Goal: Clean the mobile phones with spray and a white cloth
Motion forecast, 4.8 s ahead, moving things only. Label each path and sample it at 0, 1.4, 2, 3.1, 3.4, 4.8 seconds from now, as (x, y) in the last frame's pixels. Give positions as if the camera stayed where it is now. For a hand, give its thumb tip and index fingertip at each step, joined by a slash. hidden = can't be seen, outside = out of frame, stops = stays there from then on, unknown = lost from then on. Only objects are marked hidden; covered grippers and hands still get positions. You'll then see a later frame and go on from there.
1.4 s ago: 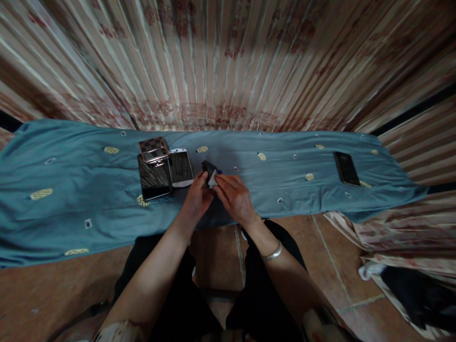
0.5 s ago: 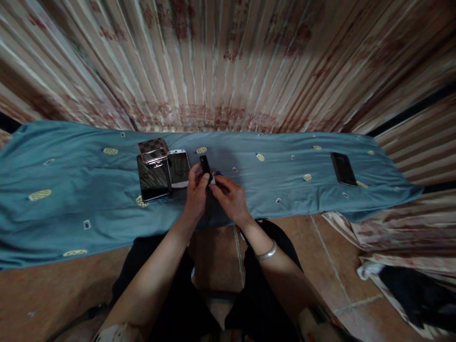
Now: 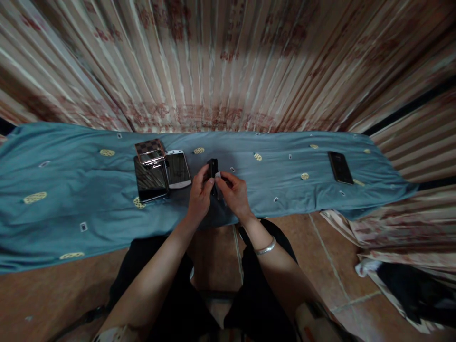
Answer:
black mobile phone: (213, 175) (203, 174) (198, 173) (206, 175) (207, 176) (214, 184)
white cleaning cloth: (218, 181) (203, 179) (208, 179) (218, 177) (219, 177) (221, 170)
left hand: (212, 179)/(210, 166) (196, 172)/(199, 173) (194, 169)/(200, 167) (202, 173)/(205, 170) (203, 172)/(206, 171) (211, 179)/(214, 176)
right hand: (216, 176)/(212, 175) (203, 190)/(198, 179) (210, 189)/(201, 177) (221, 181)/(213, 173) (221, 182)/(213, 174) (221, 182)/(210, 171)

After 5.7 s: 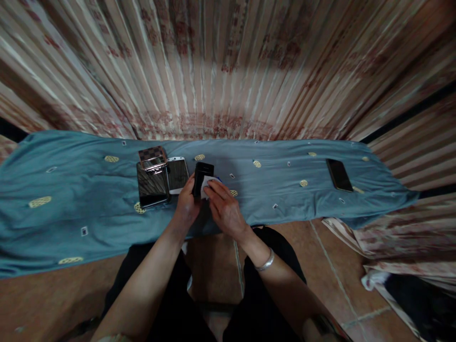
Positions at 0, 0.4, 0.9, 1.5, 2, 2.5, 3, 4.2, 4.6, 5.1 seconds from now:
black mobile phone: (202, 181) (205, 182) (207, 183) (211, 182) (213, 184) (222, 188) (215, 182) (217, 186) stops
white cleaning cloth: (209, 185) (215, 181) (231, 177) (222, 177) (225, 180) (231, 176) (221, 173) (219, 173) (222, 174) (224, 174)
left hand: (196, 177)/(199, 174) (197, 179)/(199, 172) (205, 177)/(208, 176) (223, 193)/(210, 175) (222, 196)/(211, 176) (227, 202)/(220, 183) (218, 186)/(221, 180) (219, 185)/(222, 187) (218, 183)/(223, 187) (217, 181)/(221, 182)
right hand: (210, 199)/(198, 188) (219, 188)/(209, 180) (234, 175)/(227, 172) (224, 184)/(218, 172) (229, 181)/(222, 171) (235, 174)/(228, 184) (224, 184)/(215, 172) (221, 185)/(214, 169) (224, 183)/(215, 173) (226, 183)/(217, 172)

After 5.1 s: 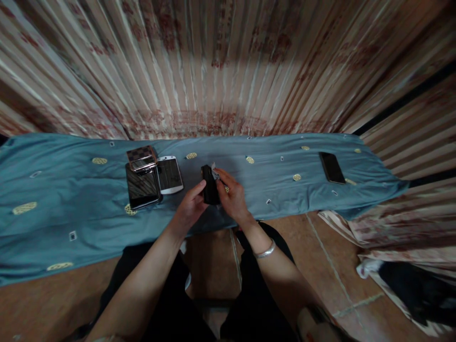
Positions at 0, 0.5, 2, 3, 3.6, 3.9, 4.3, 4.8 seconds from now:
black mobile phone: (210, 184) (211, 187) (196, 177) (186, 177) (182, 177) (192, 180) (192, 183) (197, 188)
white cleaning cloth: (215, 172) (214, 172) (201, 183) (201, 184) (207, 185) (202, 178) (200, 177) (206, 176)
left hand: (208, 180)/(213, 180) (210, 182)/(215, 183) (193, 173)/(197, 177) (179, 170)/(188, 175) (176, 171)/(184, 171) (186, 175)/(194, 175) (184, 176)/(193, 174) (190, 180)/(198, 178)
right hand: (218, 181)/(208, 170) (218, 181)/(208, 169) (210, 190)/(195, 185) (210, 191)/(197, 189) (211, 181)/(202, 177) (206, 183)/(196, 179) (206, 186)/(194, 180) (211, 183)/(199, 173)

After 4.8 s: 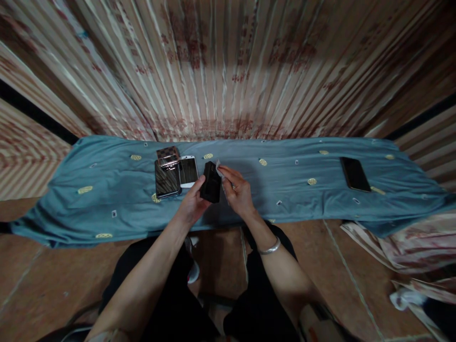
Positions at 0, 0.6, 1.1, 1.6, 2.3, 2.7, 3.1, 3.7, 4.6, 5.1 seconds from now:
white cleaning cloth: (219, 172) (221, 173) (213, 172) (213, 172) (210, 175) (210, 176) (209, 177) (207, 180) (215, 178) (223, 179)
right hand: (224, 179)/(214, 170) (225, 178)/(215, 169) (219, 183)/(208, 172) (217, 183)/(205, 173) (216, 185)/(204, 177) (217, 186)/(204, 180) (216, 187)/(203, 181) (216, 189)/(204, 186) (222, 185)/(212, 184) (225, 178)/(215, 173)

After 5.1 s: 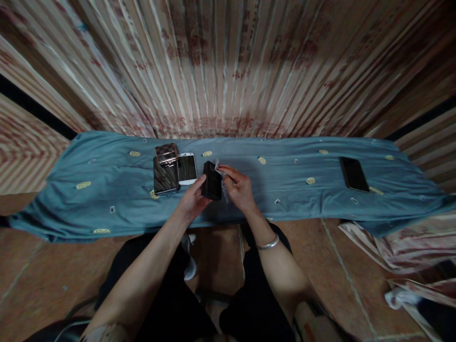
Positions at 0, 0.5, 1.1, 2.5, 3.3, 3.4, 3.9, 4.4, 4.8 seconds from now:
black mobile phone: (212, 181) (211, 181) (214, 182) (214, 178) (210, 176) (209, 176) (206, 172) stops
white cleaning cloth: (222, 177) (221, 177) (220, 176) (225, 180) (222, 183) (221, 184) (220, 190) stops
right hand: (223, 176)/(213, 171) (223, 178)/(213, 173) (223, 179)/(212, 174) (226, 177)/(216, 172) (225, 179)/(214, 178) (223, 180)/(213, 178) (223, 182)/(214, 180) (222, 183)/(213, 179) (224, 178)/(214, 177)

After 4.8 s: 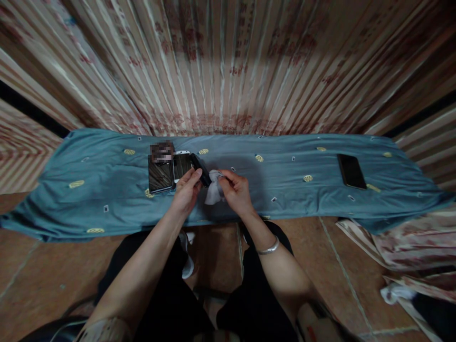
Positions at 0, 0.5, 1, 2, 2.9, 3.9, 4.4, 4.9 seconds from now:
black mobile phone: (200, 170) (202, 171) (217, 183) (218, 181) (215, 180) (207, 177) (196, 190) (193, 190)
white cleaning cloth: (214, 187) (207, 175) (217, 167) (226, 177) (221, 174) (217, 181) (208, 196) (204, 197)
left hand: (204, 169)/(200, 170) (202, 168)/(205, 173) (220, 183)/(219, 177) (221, 184)/(220, 176) (218, 180)/(218, 173) (206, 173)/(208, 176) (193, 185)/(197, 184) (188, 186)/(193, 187)
right hand: (219, 176)/(210, 175) (212, 184)/(200, 177) (221, 175)/(211, 165) (227, 173)/(217, 165) (223, 174)/(213, 165) (220, 186)/(209, 175) (209, 197)/(200, 189) (208, 201)/(196, 194)

